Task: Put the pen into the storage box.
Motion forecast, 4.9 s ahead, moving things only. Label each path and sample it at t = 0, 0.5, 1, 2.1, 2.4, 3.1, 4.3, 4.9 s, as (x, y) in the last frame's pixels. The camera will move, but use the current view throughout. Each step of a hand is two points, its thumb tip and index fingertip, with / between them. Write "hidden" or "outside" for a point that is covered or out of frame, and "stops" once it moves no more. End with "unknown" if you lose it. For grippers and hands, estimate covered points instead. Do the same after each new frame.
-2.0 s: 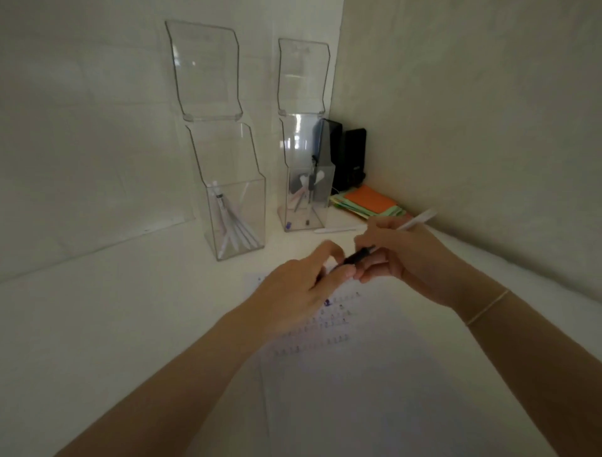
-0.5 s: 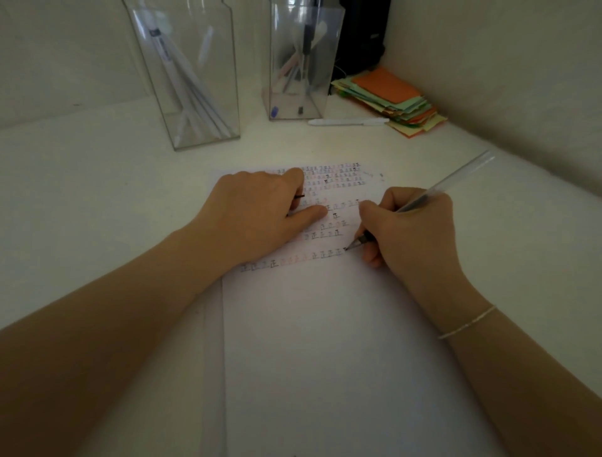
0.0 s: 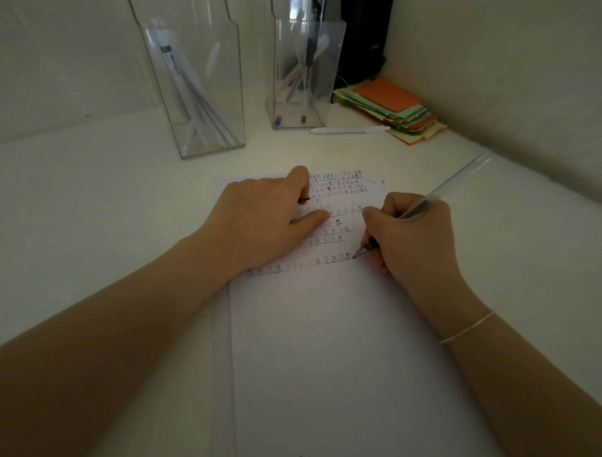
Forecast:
clear pen with black grip: (420, 205) (431, 209) (397, 216) (318, 122) outside (287, 6) hidden hidden
black pen cap: (304, 200) (330, 210) (326, 220) (277, 130) outside outside hidden hidden
white pen with blue label: (350, 130) (350, 130) (350, 130) (350, 130) (350, 130) (350, 130) (303, 139) (359, 110)
left hand: (326, 203)/(301, 195) (342, 220)/(338, 196) (345, 228)/(342, 208) (303, 115)/(286, 94) (284, 162)/(279, 145) (280, 174)/(274, 153) (284, 153)/(273, 120) (340, 159)/(329, 179)
right hand: (369, 209)/(379, 233) (399, 175)/(392, 193) (364, 190)/(369, 211) (315, 145)/(310, 139) outside outside (296, 136)/(284, 138) (388, 29)/(392, 68)

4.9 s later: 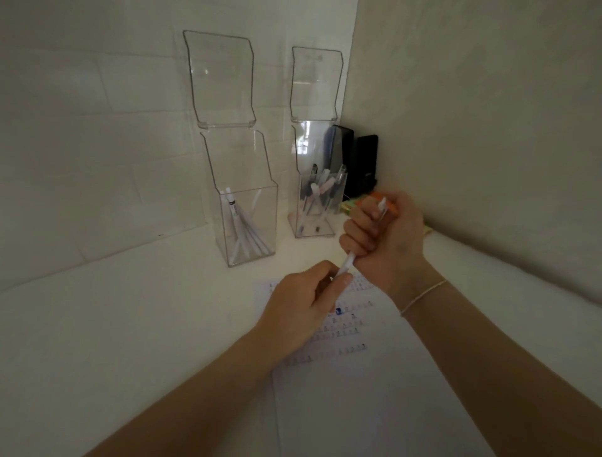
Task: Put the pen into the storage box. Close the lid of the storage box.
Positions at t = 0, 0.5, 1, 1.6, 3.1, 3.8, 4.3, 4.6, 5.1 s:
white pen with blue label: (362, 240) (398, 264) (427, 302) (415, 301) (391, 259) (371, 239) (247, 148) (253, 169) (260, 200)
left hand: (352, 275)/(344, 285) (358, 287)/(356, 293) (351, 310)/(342, 303) (353, 317)/(341, 302) (358, 286)/(358, 274) (342, 272)/(346, 268) (270, 267)/(273, 265) (261, 246)/(267, 244) (217, 114)/(213, 107)
right hand: (375, 193)/(380, 219) (378, 232)/(369, 269) (370, 300)/(379, 319) (372, 307)/(383, 323) (351, 250)/(366, 251) (378, 215)/(394, 197) (251, 128)/(244, 107) (242, 165)/(242, 168) (296, 180)/(285, 175)

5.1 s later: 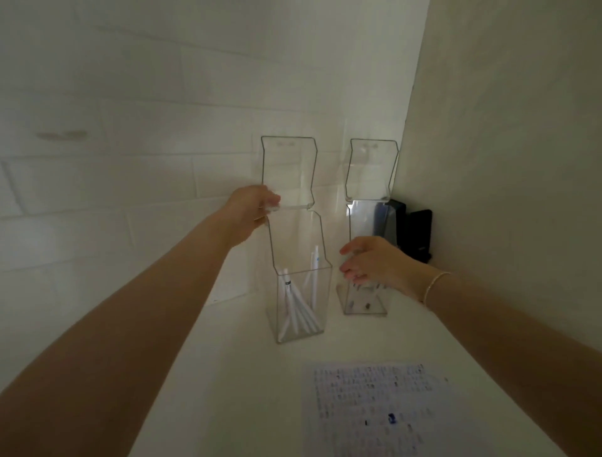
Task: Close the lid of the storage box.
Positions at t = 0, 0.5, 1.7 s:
clear storage box lid: (289, 172) (302, 237) (300, 240)
left hand: (281, 200)/(278, 193) (287, 197)/(300, 197) (343, 216)/(324, 214)
right hand: (350, 262)/(340, 255) (329, 274)/(316, 251) (383, 145)/(388, 153)

